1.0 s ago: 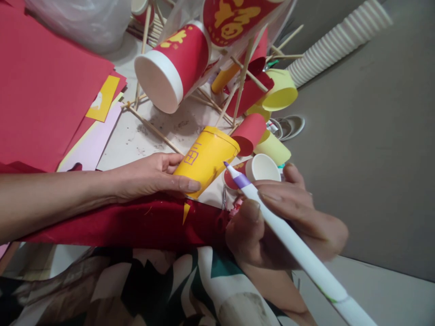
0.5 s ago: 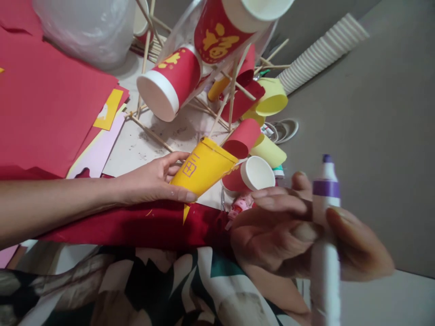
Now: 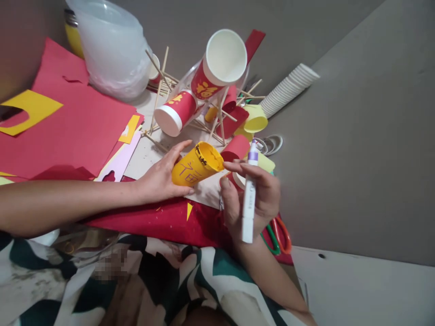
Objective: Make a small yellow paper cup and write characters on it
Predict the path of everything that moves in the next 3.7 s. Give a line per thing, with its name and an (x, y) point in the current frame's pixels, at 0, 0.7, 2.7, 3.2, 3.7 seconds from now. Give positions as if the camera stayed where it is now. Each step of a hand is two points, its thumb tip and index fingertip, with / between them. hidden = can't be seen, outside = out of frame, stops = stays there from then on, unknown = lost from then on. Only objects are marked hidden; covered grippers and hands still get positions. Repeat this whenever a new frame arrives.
small yellow paper cup: (197, 165) (205, 171) hidden (63, 74) (63, 74)
white marker with purple tip: hidden (273, 189) (264, 202) (287, 209) (409, 231)
left hand: (194, 193)/(193, 143) (193, 215)/(205, 151) unknown

